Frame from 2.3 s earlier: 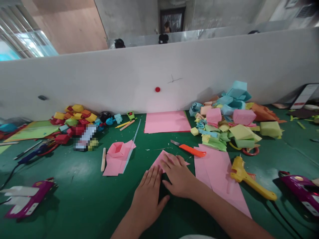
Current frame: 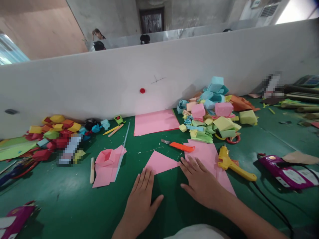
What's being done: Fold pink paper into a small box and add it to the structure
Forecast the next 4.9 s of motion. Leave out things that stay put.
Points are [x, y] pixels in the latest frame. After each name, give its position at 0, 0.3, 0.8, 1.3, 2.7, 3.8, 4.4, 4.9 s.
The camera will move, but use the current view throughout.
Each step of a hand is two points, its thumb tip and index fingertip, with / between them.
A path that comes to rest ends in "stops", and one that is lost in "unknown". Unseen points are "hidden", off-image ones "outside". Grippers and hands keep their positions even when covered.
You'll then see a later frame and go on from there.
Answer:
square pink paper sheet: [159, 163] [160, 163] [159, 170] [158, 168] [169, 180] [160, 165] [161, 170] [165, 170]
left hand: [160, 193]/[155, 170] [160, 193]/[156, 171] [150, 184]/[150, 170] [149, 188]/[153, 173] [157, 176]/[155, 168] [148, 163]/[147, 159] [149, 166]/[151, 166] [156, 179]/[159, 167]
right hand: [182, 182]/[179, 164] [183, 183]/[180, 163] [184, 172]/[180, 170] [185, 168]/[180, 171] [180, 169]/[182, 174] [171, 162]/[176, 163] [174, 161]/[173, 162] [181, 162]/[172, 161]

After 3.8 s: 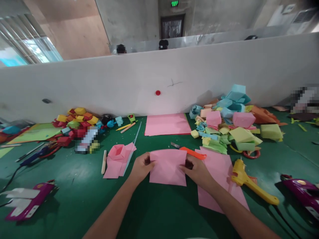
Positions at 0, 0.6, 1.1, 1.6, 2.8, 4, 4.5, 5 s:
square pink paper sheet: [168, 167] [169, 172] [173, 172] [173, 172] [174, 171] [173, 172] [173, 172] [170, 172]
left hand: [157, 162]/[156, 158] [158, 165]/[159, 165] [165, 180]/[169, 167] [168, 181]/[175, 169] [162, 174]/[172, 172] [162, 176]/[166, 176] [160, 176]/[165, 178] [154, 182]/[166, 173]
right hand: [180, 166]/[186, 168] [183, 165]/[182, 165] [190, 167]/[181, 165] [185, 168]/[179, 166] stops

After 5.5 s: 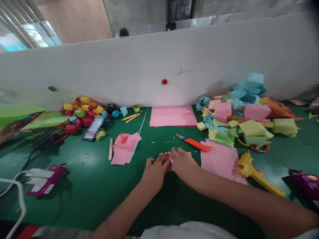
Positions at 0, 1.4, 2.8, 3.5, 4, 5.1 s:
square pink paper sheet: [170, 160] [176, 162] [178, 161] [178, 161] [178, 161] [176, 155]
right hand: [178, 171]/[172, 167] [190, 169]/[186, 166] [198, 162]/[187, 159] [198, 162]/[186, 158] [196, 171]/[187, 158] [196, 155]/[187, 141]

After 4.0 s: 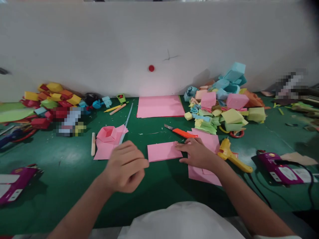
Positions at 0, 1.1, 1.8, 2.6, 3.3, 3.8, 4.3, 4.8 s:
square pink paper sheet: [165, 151] [164, 146] [163, 150] [164, 148] [163, 145] stops
left hand: [140, 164]/[147, 166] [164, 174]/[165, 150] [159, 173]/[164, 154] [150, 149]/[154, 142] [161, 161]/[168, 154] [160, 161]/[168, 151] stops
right hand: [182, 159]/[173, 148] [182, 144]/[174, 132] [186, 155]/[169, 153] [174, 146]/[172, 149] [176, 145]/[167, 144] [172, 149]/[165, 146] stops

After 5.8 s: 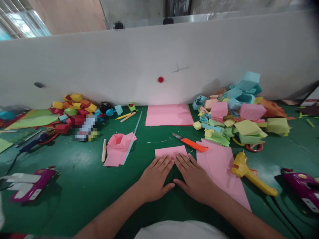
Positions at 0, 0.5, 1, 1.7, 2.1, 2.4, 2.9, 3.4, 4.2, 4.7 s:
square pink paper sheet: [171, 154] [170, 155] [174, 158] [173, 160] [174, 165] [174, 162] [174, 163] [173, 160] stops
left hand: [175, 186]/[176, 162] [159, 184]/[166, 165] [159, 167]/[161, 150] [160, 169]/[165, 165] [168, 178]/[171, 171] [164, 172]/[171, 170] [174, 188]/[176, 173] [170, 179]/[173, 176] [173, 188]/[178, 176] [172, 189]/[177, 180]
right hand: [174, 179]/[173, 159] [184, 178]/[180, 159] [189, 164]/[183, 148] [190, 169]/[181, 171] [194, 181]/[180, 173] [195, 184]/[179, 175] [193, 184]/[185, 180] [178, 167]/[179, 169] [177, 164]/[175, 160] [177, 165]/[175, 160]

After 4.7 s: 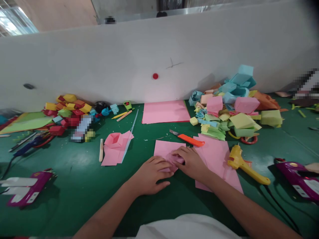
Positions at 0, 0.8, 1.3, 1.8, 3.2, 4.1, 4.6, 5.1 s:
left hand: [170, 184]/[175, 175] [169, 182]/[175, 176] [169, 181]/[174, 176] [167, 179]/[174, 177] [163, 173]/[168, 173] [161, 171]/[171, 172] [161, 171]/[170, 171] [161, 171]/[168, 172]
right hand: [174, 160]/[172, 156] [175, 160]/[172, 156] [180, 165]/[172, 157] [187, 160]/[175, 162] [191, 155]/[179, 149] [189, 165]/[176, 167] [189, 168]/[178, 172] [188, 173]/[185, 177]

